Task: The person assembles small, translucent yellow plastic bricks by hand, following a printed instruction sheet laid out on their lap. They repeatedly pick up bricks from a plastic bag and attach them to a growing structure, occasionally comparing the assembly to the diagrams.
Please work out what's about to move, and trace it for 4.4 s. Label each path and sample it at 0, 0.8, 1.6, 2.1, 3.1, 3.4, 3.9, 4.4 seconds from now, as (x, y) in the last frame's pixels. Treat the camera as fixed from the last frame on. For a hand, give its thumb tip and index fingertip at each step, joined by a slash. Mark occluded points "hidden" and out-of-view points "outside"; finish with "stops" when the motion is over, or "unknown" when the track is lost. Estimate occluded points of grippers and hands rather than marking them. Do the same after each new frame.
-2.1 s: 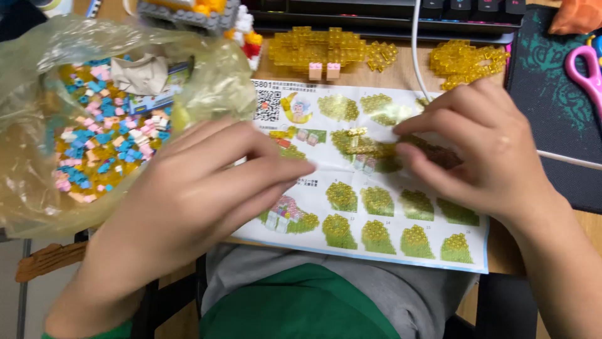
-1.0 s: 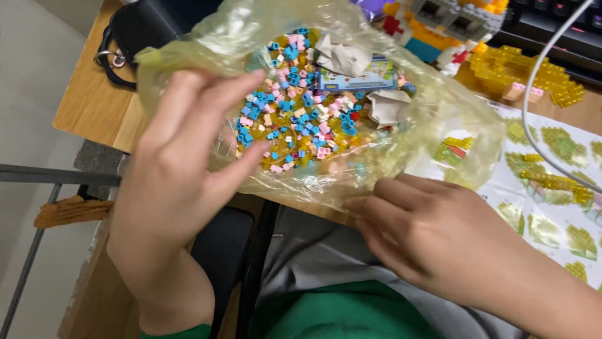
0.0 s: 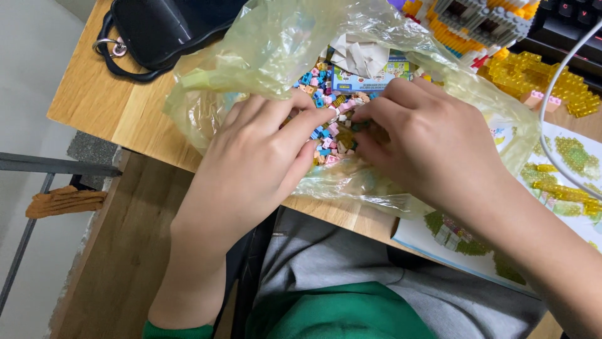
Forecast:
translucent yellow brick strip assembly: (566, 192) (566, 192) (566, 192) (566, 192) (588, 214) stops
small translucent yellow brick: hidden (358, 141) (546, 244) (599, 174) (574, 195) (567, 196) stops
left hand: (309, 142)/(329, 113) (345, 138)/(345, 128) (525, 240)/(531, 223) (537, 178)/(557, 190) (574, 199)/(581, 190) (582, 196)/(579, 192) (585, 196)/(581, 192) (581, 197)/(574, 193)
right hand: (364, 134)/(361, 119) (359, 139)/(361, 128) (556, 252)/(555, 239) outside (585, 196)/(569, 199) (581, 200)/(568, 199) stops

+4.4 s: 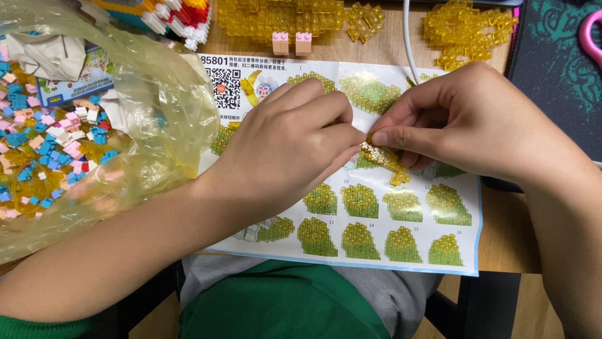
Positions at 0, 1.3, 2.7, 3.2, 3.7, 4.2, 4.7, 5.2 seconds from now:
translucent yellow brick strip assembly: (383, 158) (375, 148) (374, 133) (372, 133) (371, 133) (370, 131) (370, 131) (361, 134)
small translucent yellow brick: (370, 138) (370, 137) (362, 126) (360, 126) (363, 127) (359, 126) (362, 129) (365, 124)
left hand: (358, 143)/(345, 142) (361, 144)/(350, 139) (355, 129)/(357, 122) (348, 128)/(352, 122) (350, 126)/(354, 127) (345, 124)/(353, 126) (348, 123)/(350, 125) (348, 128)/(346, 135)
right hand: (378, 142)/(374, 142) (379, 144)/(374, 132) (374, 147)/(370, 121) (373, 148)/(370, 120) (370, 148)/(371, 127) (371, 149)/(373, 128) (372, 151)/(369, 113) (371, 143)/(373, 133)

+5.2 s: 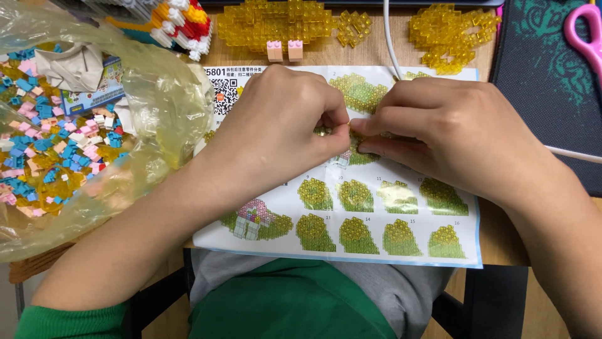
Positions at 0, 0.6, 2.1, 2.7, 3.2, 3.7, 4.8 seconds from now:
translucent yellow brick strip assembly: (356, 134) (382, 116) (375, 105) (384, 107) (366, 99) (363, 107) (375, 85)
left hand: (340, 126)/(339, 133) (344, 121)/(343, 124) (359, 107)/(375, 61) (366, 99)/(378, 84) (362, 94)/(372, 79) (363, 101)/(368, 90) (364, 108)/(378, 62)
right hand: (362, 139)/(364, 130) (372, 130)/(381, 111) (371, 121)/(384, 97) (387, 93)/(391, 76) (375, 106)/(381, 84) (375, 111)/(385, 98) (379, 97)/(382, 94)

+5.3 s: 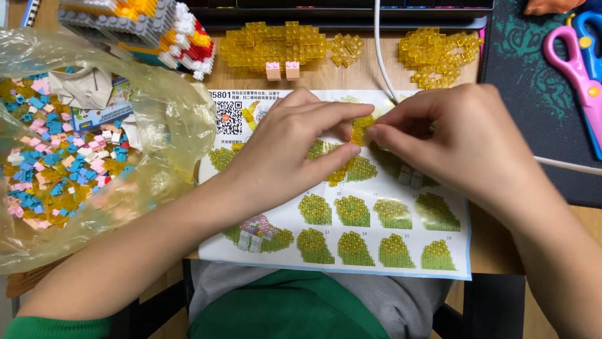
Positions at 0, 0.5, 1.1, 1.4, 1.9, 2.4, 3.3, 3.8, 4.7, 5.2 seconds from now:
translucent yellow brick strip assembly: (353, 148) (346, 160) (345, 161) (346, 159) (347, 158) (347, 158) (348, 158) (347, 157) (342, 170) (342, 166)
left hand: (357, 152)/(372, 108) (352, 154)/(362, 117) (351, 148)/(344, 133) (351, 156)/(341, 135) (350, 156)/(340, 135) (349, 155)/(340, 134) (351, 157)/(343, 136) (350, 156)/(341, 133) (349, 147)/(356, 138) (353, 155)/(343, 140)
right hand: (378, 132)/(384, 135) (376, 141)/(396, 133) (373, 150)/(370, 129) (366, 149)/(361, 129) (365, 144)/(362, 126) (368, 145)/(366, 127) (373, 143)/(369, 127) (371, 144)/(366, 127) (376, 146)/(370, 132) (366, 142)/(363, 131)

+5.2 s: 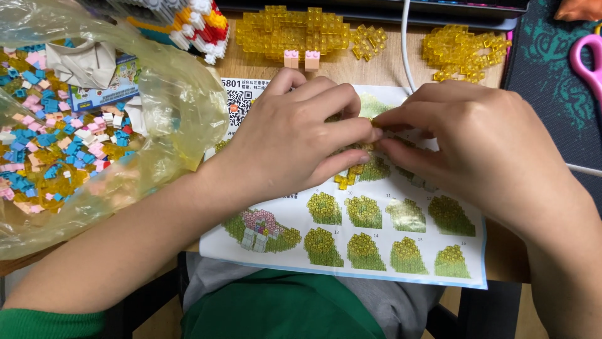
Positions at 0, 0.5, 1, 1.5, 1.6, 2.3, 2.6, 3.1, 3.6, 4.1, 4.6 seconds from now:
translucent yellow brick strip assembly: (357, 164) (357, 161) (357, 160) (357, 161) (356, 161) (356, 163) (356, 162) (355, 162) (356, 163) (360, 155) (358, 131)
left hand: (368, 154)/(360, 138) (366, 158)/(356, 136) (365, 159)/(356, 137) (366, 159)/(362, 135) (367, 160)/(365, 133) (365, 159)/(355, 137) (364, 159)/(357, 136) (363, 158)/(352, 134) (364, 159)/(352, 135) (364, 162)/(366, 110) (363, 145)/(368, 102)
right hand: (384, 141)/(380, 129) (385, 136)/(378, 125) (384, 137)/(379, 128) (378, 145)/(378, 123) (379, 144)/(380, 125) (376, 143)/(381, 124) (377, 143)/(387, 128) (375, 144)/(382, 123) (377, 145)/(382, 129) (383, 140)/(387, 127) (385, 143)/(400, 128)

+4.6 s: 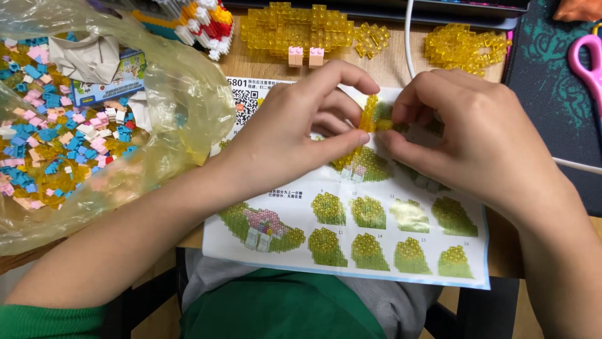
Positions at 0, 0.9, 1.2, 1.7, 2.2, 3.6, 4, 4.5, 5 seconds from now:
translucent yellow brick strip assembly: (363, 127) (379, 113) (373, 91) (377, 91) (376, 83) (377, 86) stops
left hand: (367, 140)/(373, 98) (374, 127)/(395, 92) (369, 105)/(384, 59) (360, 111)/(376, 55) (370, 104)/(378, 54) (369, 109)/(375, 63) (367, 107)/(371, 61) (368, 113)/(373, 63) (369, 113)/(371, 68)
right hand: (388, 140)/(403, 125) (387, 127)/(395, 116) (384, 107)/(386, 96) (388, 100)/(384, 100) (386, 91)/(381, 89) (386, 94)/(383, 92) (388, 96)/(383, 97) (388, 96)/(383, 97) (391, 98)/(388, 95)

